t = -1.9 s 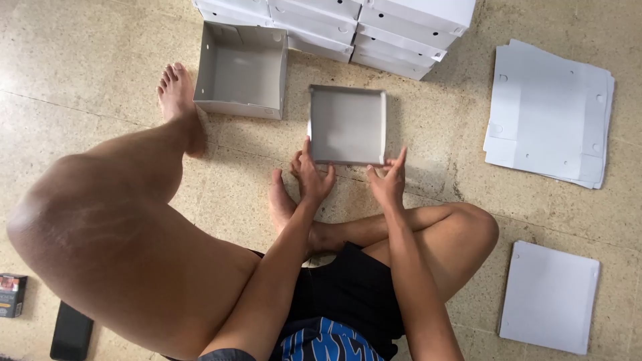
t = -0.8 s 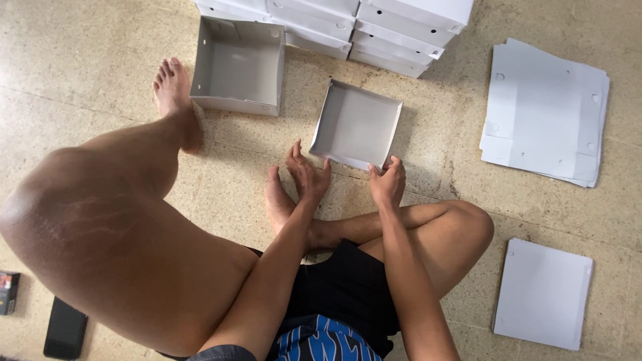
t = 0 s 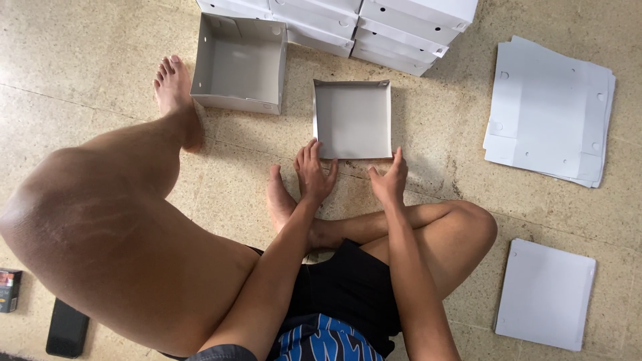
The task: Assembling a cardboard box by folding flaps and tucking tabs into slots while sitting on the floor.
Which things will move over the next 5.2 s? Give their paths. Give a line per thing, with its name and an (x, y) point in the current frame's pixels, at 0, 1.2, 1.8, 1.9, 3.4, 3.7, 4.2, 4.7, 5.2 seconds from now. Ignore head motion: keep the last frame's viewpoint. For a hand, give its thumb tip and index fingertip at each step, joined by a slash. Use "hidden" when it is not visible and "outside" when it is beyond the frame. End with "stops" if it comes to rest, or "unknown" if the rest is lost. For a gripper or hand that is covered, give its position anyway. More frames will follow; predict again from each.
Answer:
shallow white cardboard box lid: (352, 119) (358, 124) (362, 124) (362, 120) (394, 138) (438, 150) (442, 128) (363, 81) (376, 140)
white cardboard box base with holes: (240, 63) (240, 63) (240, 63) (240, 63) (306, 90) (324, 129) (344, 133) (342, 130) (364, 170)
left hand: (337, 160)/(323, 145) (329, 154)/(314, 134) (325, 154)/(320, 135) (338, 149)/(324, 136) (319, 149)/(320, 143) (356, 176)/(355, 170) (370, 189)/(369, 175) (347, 164)/(323, 141) (341, 170)/(322, 149)
right hand: (370, 169)/(399, 148) (376, 166)/(387, 160) (374, 169)/(408, 146) (375, 165)/(399, 149) (425, 161)/(426, 165) (447, 184)/(450, 181) (441, 182)/(461, 173) (392, 108)/(396, 89) (378, 189)/(387, 173)

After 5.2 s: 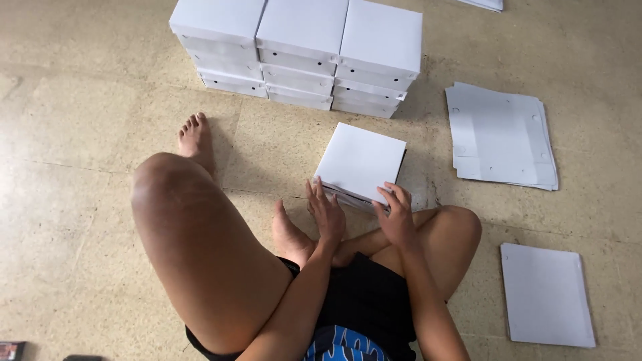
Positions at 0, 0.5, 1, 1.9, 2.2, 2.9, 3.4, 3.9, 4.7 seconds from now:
shallow white cardboard box lid: (361, 162) (361, 164) (359, 157) (361, 154) (360, 152) (367, 140) (380, 143) (379, 144) (387, 149)
white cardboard box base with holes: (356, 191) (359, 194) (389, 169) (396, 163) (398, 164) (398, 162) (402, 160) (399, 162) (406, 159)
left hand: (336, 195)/(318, 177) (340, 197)/(328, 178) (329, 192)/(324, 185) (367, 190)/(368, 168) (374, 184)/(368, 159) (357, 170)/(362, 151) (363, 173)/(368, 155) (360, 175)/(364, 158) (367, 185)/(373, 170)
right hand: (371, 201)/(376, 186) (378, 209)/(389, 172) (373, 199)/(384, 178) (375, 196)/(398, 174) (379, 191)/(404, 173) (383, 191)/(414, 174) (384, 189)/(416, 173) (379, 191)/(410, 173) (384, 187)/(413, 172)

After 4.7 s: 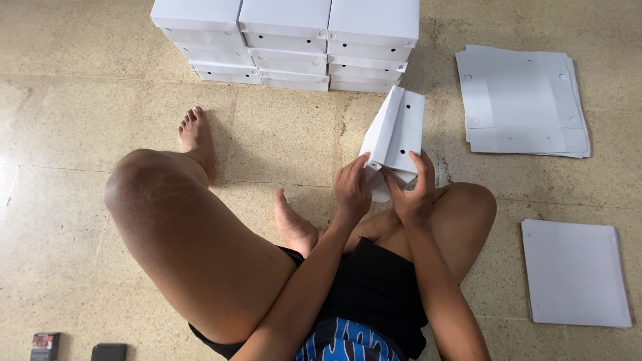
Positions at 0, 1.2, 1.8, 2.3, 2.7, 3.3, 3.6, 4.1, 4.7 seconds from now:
shallow white cardboard box lid: (381, 130) (380, 127) (379, 127) (364, 136) (373, 113) (375, 150) (372, 149) (372, 139) (368, 136)
white cardboard box base with holes: (403, 138) (403, 135) (402, 133) (386, 136) (399, 118) (402, 160) (396, 154) (389, 151) (394, 141)
left hand: (363, 170)/(368, 154) (383, 173)/(372, 151) (386, 173)/(375, 154) (354, 170)/(362, 164) (339, 145)/(362, 147) (364, 149)/(370, 156) (376, 156)/(370, 139) (389, 162)/(364, 126) (368, 153)/(367, 130)
right hand: (381, 170)/(410, 152) (382, 167)/(407, 149) (382, 169)/(403, 149) (391, 176)/(411, 161) (395, 183)/(398, 158) (424, 179)/(408, 169) (421, 179)/(412, 165) (411, 175)/(400, 159) (385, 181)/(403, 151)

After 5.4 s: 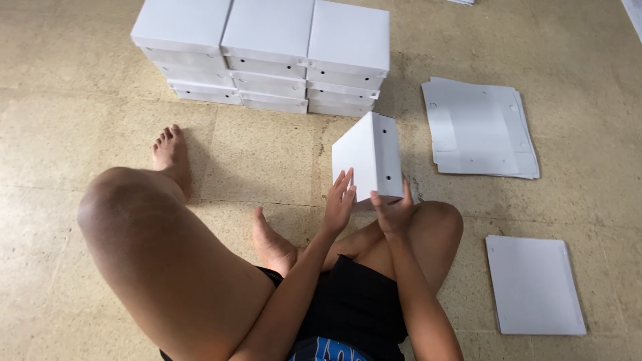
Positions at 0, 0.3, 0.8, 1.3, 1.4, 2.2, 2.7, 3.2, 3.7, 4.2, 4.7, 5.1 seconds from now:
shallow white cardboard box lid: (354, 157) (368, 160) (331, 160) (251, 153) (233, 142) outside (152, 20) stops
white cardboard box base with holes: (384, 158) (376, 198) (346, 194) (273, 191) (259, 184) (167, 24) (167, 42) (174, 29) stops
foldable die-cut cardboard box blank: (478, 127) (478, 127) (478, 127) (478, 127) (478, 127) (478, 127) (478, 127) (478, 127) (478, 127) (449, 107) (448, 109) (464, 77)
left hand: (354, 185)/(352, 167) (324, 183)/(327, 186) (294, 184)/(297, 183) (210, 178)/(209, 171) (189, 165)/(187, 159) unknown
right hand: (364, 192)/(394, 170) (421, 182)/(413, 172) (376, 182)/(375, 179) (302, 189)/(306, 165) (283, 184)/(290, 158) outside/(180, 4) (174, 14)/(185, 25) (215, 46)/(210, 29) (416, 140)/(439, 124) (427, 150)/(434, 139) (425, 153)/(443, 144) (425, 157)/(438, 138)

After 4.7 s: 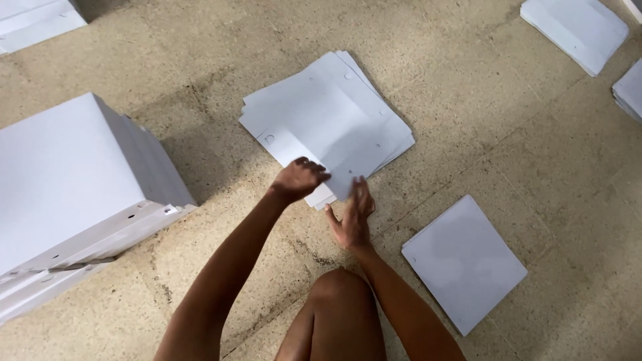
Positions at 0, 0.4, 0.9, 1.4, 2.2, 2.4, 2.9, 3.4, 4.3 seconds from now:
foldable die-cut cardboard box blank: (327, 122) (321, 103) (359, 91) (299, 232) (221, 259) (219, 246) (215, 246) (256, 227) (222, 246)
left hand: (319, 178)/(321, 178) (343, 141)/(345, 133) (319, 50)/(308, 37) (91, 346)/(110, 327) (267, 353)/(239, 329) (267, 360)/(249, 336) outside outside outside
right hand: (329, 204)/(344, 184) (332, 206)/(335, 179) (331, 210)/(346, 183) (358, 214)/(369, 196) (269, 360)/(287, 317) (252, 344)/(270, 304) (257, 329)/(264, 318) outside/(248, 347) outside

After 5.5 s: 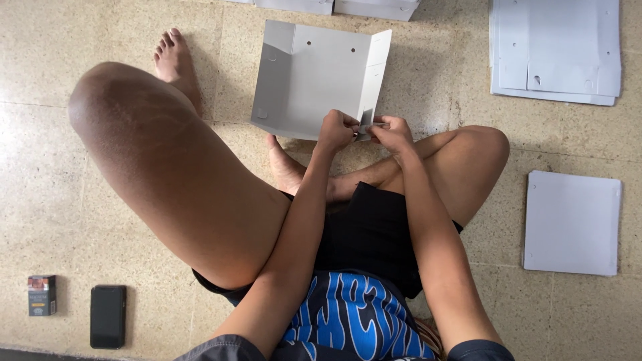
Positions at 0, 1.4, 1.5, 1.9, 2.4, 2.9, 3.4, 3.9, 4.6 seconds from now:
foldable die-cut cardboard box blank: (321, 82) (323, 81) (323, 81) (322, 81) (318, 78) (325, 89) (329, 101) (327, 102) (313, 110)
left hand: (358, 128)/(358, 126) (359, 130)/(358, 124) (357, 128)/(358, 122) (353, 128)/(359, 123) (359, 127)/(359, 123) (340, 148)/(342, 138) (381, 142)/(382, 128) (374, 140)/(374, 133) (372, 129)/(376, 120)
right hand: (369, 127)/(371, 120) (360, 126)/(372, 120) (360, 125)/(372, 119) (364, 124)/(374, 118) (361, 129)/(365, 120) (377, 105)/(393, 104) (399, 99)/(406, 99) (400, 106)/(395, 98) (376, 116)/(379, 104)

